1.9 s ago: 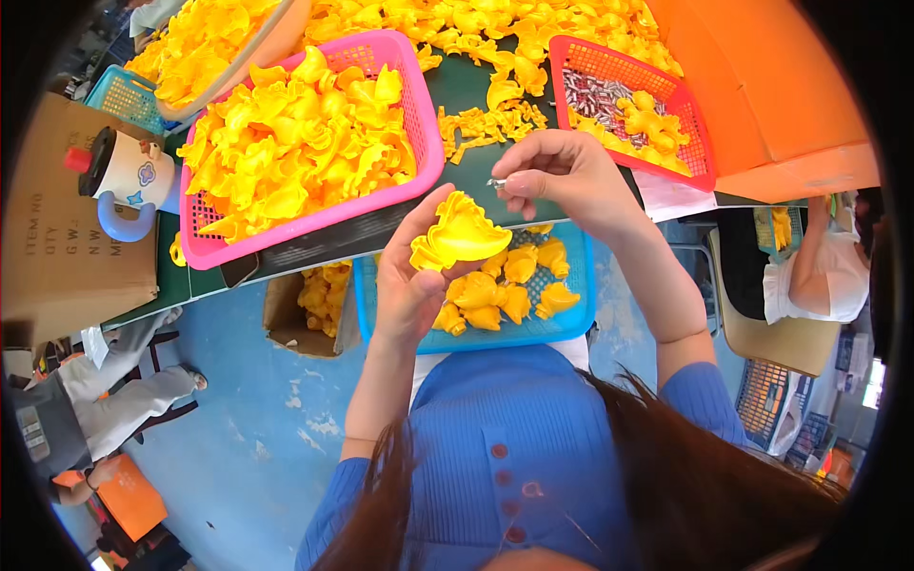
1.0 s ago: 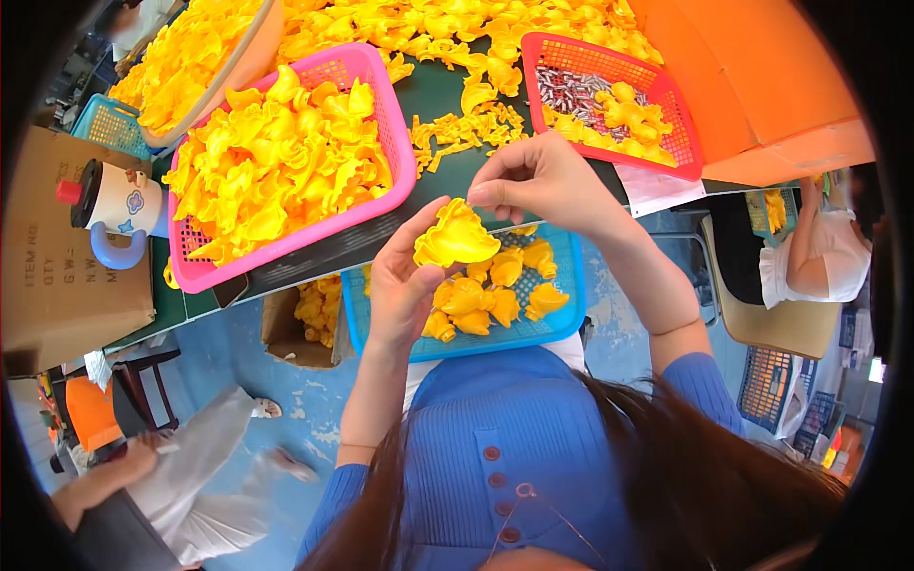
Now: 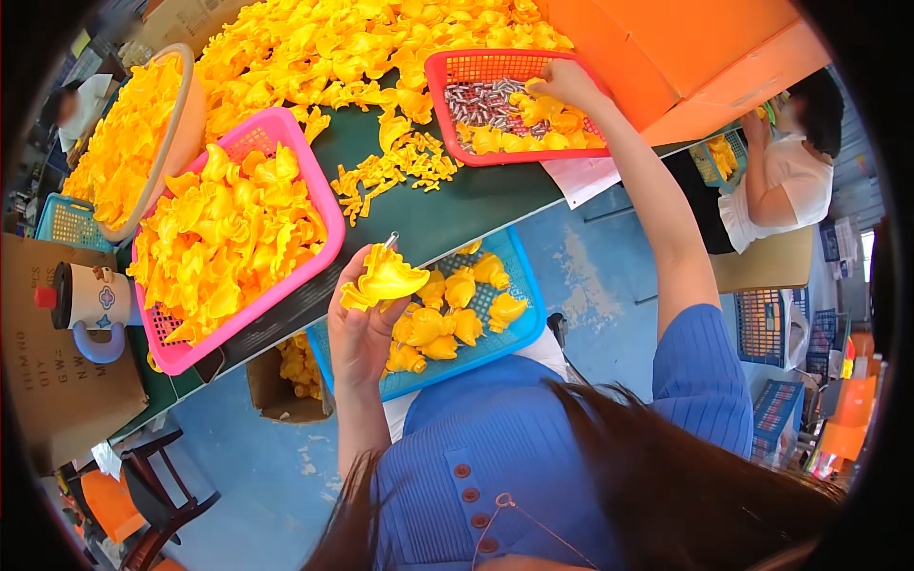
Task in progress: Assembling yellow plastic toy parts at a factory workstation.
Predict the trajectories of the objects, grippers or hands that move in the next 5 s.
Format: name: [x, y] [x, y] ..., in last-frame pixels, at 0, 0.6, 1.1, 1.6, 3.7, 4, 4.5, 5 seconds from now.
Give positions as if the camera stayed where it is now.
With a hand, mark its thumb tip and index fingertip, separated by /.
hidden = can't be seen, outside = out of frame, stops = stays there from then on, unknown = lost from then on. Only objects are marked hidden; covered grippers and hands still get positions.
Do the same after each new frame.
yellow plastic toy half-shell: [386, 280] [376, 272] [378, 267] [379, 271] [383, 267] [379, 269] [383, 268] [380, 256]
small silver metal pin: [391, 240] [370, 231] [373, 230] hidden hidden hidden hidden hidden
small curved yellow plastic insert: [537, 89] [505, 74] [409, 205] [368, 206] [366, 252] [367, 257] [372, 257] [376, 242]
left hand: [352, 310]/[367, 247] [360, 308]/[352, 239] [368, 301]/[357, 237] [319, 283]/[370, 242] [373, 272]/[378, 251] [368, 278]/[374, 251] [379, 277]/[382, 250] [396, 284]/[353, 239]
right hand: [535, 85]/[542, 75] [512, 77]/[507, 67] [427, 226]/[427, 212] [389, 231]/[389, 206] [382, 234]/[368, 231] [376, 244]/[366, 240] [381, 243]/[382, 238] [388, 232]/[394, 230]

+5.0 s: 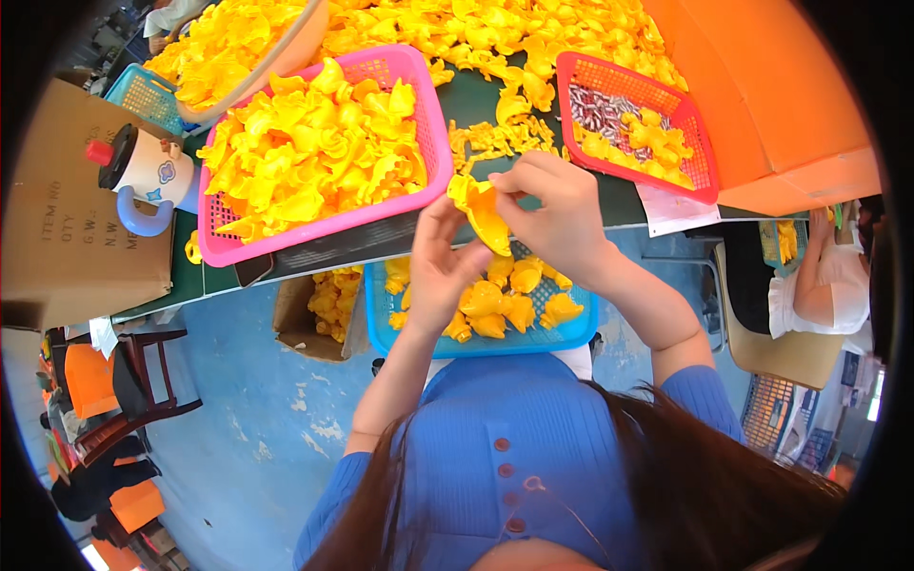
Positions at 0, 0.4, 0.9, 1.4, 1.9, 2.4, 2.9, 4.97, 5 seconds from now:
yellow plastic toy half-shell: [483, 214] [431, 219] [341, 224] [358, 222] [439, 210] [480, 222] [471, 227] [483, 226] [485, 226]
small silver metal pin: hidden hidden [368, 245] [386, 244] [453, 244] [483, 259] [471, 257] [484, 227] [490, 226]
yellow plastic toy matching half-shell: hidden hidden [335, 68] [334, 53] [519, 202] [520, 179] [486, 217] [494, 211] [496, 210]
left hand: [488, 246]/[456, 191] [460, 243]/[415, 202] [341, 241]/[317, 205] [362, 240]/[335, 201] [426, 227]/[423, 183] [470, 234]/[473, 190] [453, 229]/[475, 208] [466, 231]/[470, 193] [469, 236]/[462, 186]
right hand: [499, 195]/[508, 194] [454, 193]/[460, 189] [335, 95]/[338, 83] [344, 71]/[335, 44] [544, 227]/[512, 195] [534, 217]/[530, 159] [506, 263]/[488, 200] [485, 258]/[485, 189] [487, 259]/[489, 189]

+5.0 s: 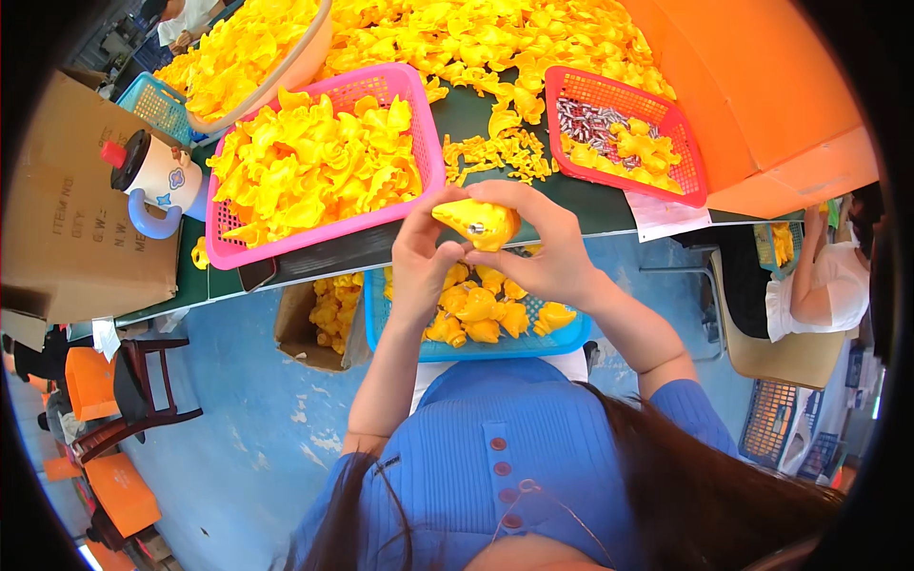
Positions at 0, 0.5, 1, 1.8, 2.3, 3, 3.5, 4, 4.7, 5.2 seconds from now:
yellow plastic toy half-shell: [473, 228] [472, 252] [472, 264] hidden hidden hidden hidden hidden hidden hidden
small silver metal pin: [477, 228] [427, 238] [423, 266] hidden hidden hidden hidden hidden hidden hidden
yellow plastic toy matching half-shell: [483, 214] [475, 235] [475, 248] hidden hidden hidden hidden hidden hidden hidden
yellow plastic toy half-shell: hidden hidden hidden hidden outside [453, 266] [443, 267] [451, 254] stops
tiny yellow plastic clip: hidden hidden hidden hidden hidden hidden [480, 158] [479, 174] [479, 202] [460, 224]
left hand: [457, 238]/[452, 193] [445, 269]/[442, 227] [475, 294]/[450, 229] [497, 321]/[494, 287] [468, 296]/[462, 264] [421, 255]/[462, 241] [409, 249]/[445, 226] [421, 241]/[451, 222] [422, 229]/[455, 221] [421, 228]/[452, 225]
right hand: [476, 260]/[475, 193] [483, 283]/[482, 212] [495, 286]/[500, 242] [444, 19]/[449, 14] [471, 4]/outside [480, 174]/[479, 170] [490, 171]/[484, 162] [492, 205]/[479, 195] [486, 216]/[481, 209] [477, 228]/[472, 217]

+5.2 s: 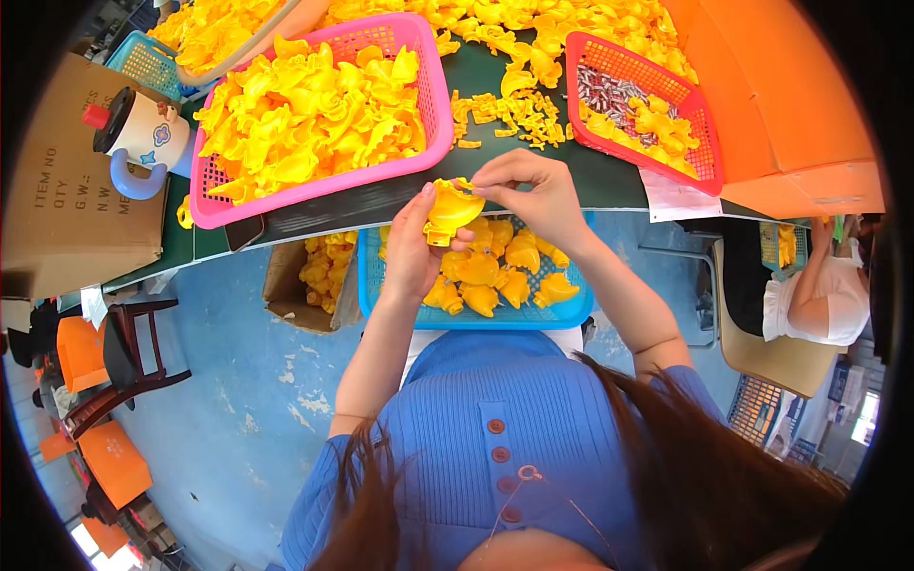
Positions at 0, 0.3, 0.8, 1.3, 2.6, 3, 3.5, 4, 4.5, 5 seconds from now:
yellow plastic toy half-shell: [451, 210] [449, 210] [444, 208] [443, 210] [471, 198] [493, 205] [491, 211] [495, 209] [477, 202] [479, 192]
small silver metal pin: hidden hidden hidden hidden [614, 107] [553, 133] [528, 178] [517, 182] [522, 189] [522, 180]
left hand: [423, 187]/[457, 186] [423, 187]/[459, 186] [422, 184]/[457, 183] [419, 187]/[454, 189] [463, 209]/[458, 167] [474, 210]/[487, 170] [472, 222]/[482, 176] [491, 224]/[489, 174] [459, 203]/[477, 168] [465, 192]/[476, 168]
right hand: [485, 190]/[479, 179] [480, 193]/[474, 182] [478, 198]/[466, 188] [488, 210]/[465, 196] [624, 125]/[622, 119] [575, 146]/[562, 137] [539, 185]/[530, 172] [536, 200]/[528, 185] [538, 207]/[533, 201] [619, 111]/[617, 103]

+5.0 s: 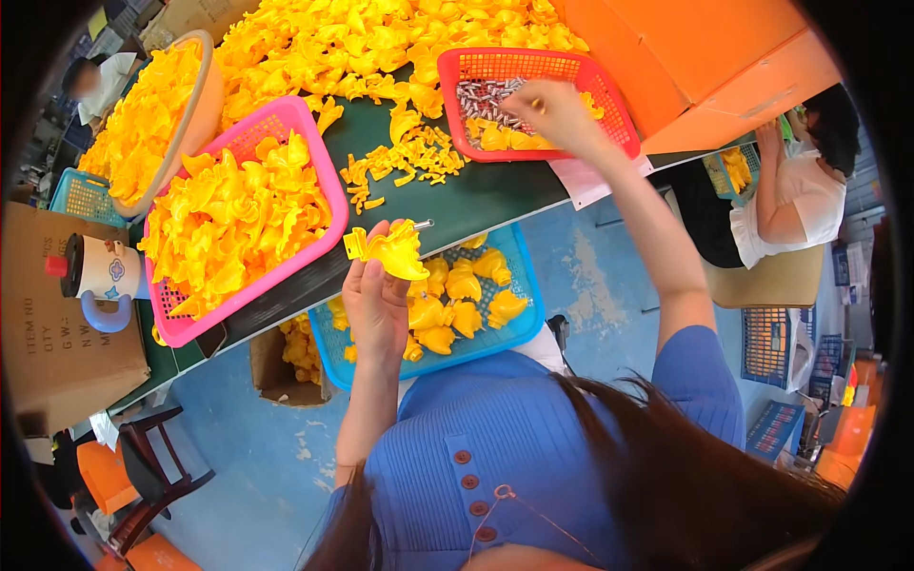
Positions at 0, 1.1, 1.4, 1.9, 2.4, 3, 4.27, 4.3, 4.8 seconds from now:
yellow plastic toy half-shell: [388, 250] [393, 257] [392, 260] [384, 260] [386, 263] [382, 249] [358, 274] [361, 271] [363, 265]
small silver metal pin: [424, 224] [428, 232] [426, 235] hidden hidden hidden [388, 300] [391, 296] [374, 299]
small curved yellow plastic insert: hidden [509, 64] [406, 163] [368, 236] [373, 249] [382, 233] hidden hidden hidden
left hand: [371, 257]/[382, 226] [376, 263]/[385, 230] [372, 268]/[382, 233] [364, 269]/[371, 247] [364, 268]/[373, 248] [430, 280]/[362, 228] [367, 298]/[335, 261] [371, 293]/[343, 256] [355, 287]/[348, 251]
right hand: [509, 114]/[507, 107] [511, 69]/[501, 58] [411, 168]/[385, 162] [385, 227]/[370, 218] [382, 235]/[376, 226] [398, 224]/[408, 217] [449, 210]/[433, 202] [459, 215]/[444, 208] [455, 240]/[436, 208]

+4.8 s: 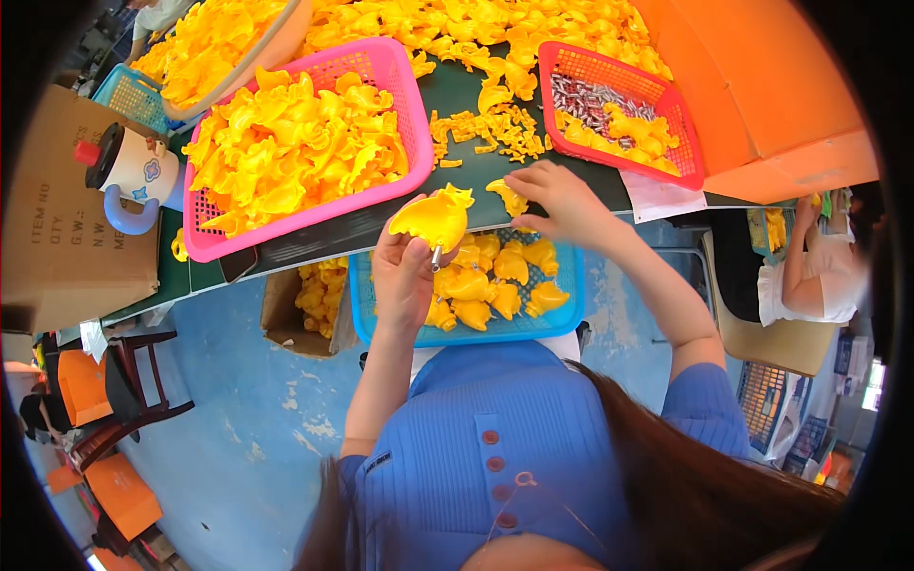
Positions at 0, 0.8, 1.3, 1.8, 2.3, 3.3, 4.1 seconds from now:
yellow plastic toy half-shell: [434, 218] [473, 231] [475, 229] [477, 233] [480, 216] [477, 253] [488, 267]
small silver metal pin: [437, 256] [468, 257] [468, 254] [468, 259] [485, 222] [431, 239] [451, 262]
yellow plastic toy matching half-shell: [508, 196] [483, 218] [485, 216] [484, 220] [489, 201] [480, 238] [490, 256]
left hand: [423, 237]/[419, 201] [461, 230]/[467, 210] [462, 229]/[470, 212] [461, 230]/[469, 213] [465, 215]/[461, 198] [480, 272]/[459, 208] [488, 284]/[478, 240]
right hand: [520, 219]/[510, 184] [499, 254]/[477, 199] [501, 253]/[479, 200] [497, 260]/[478, 207] [483, 244]/[486, 181] [497, 276]/[493, 218] [507, 288]/[507, 238]

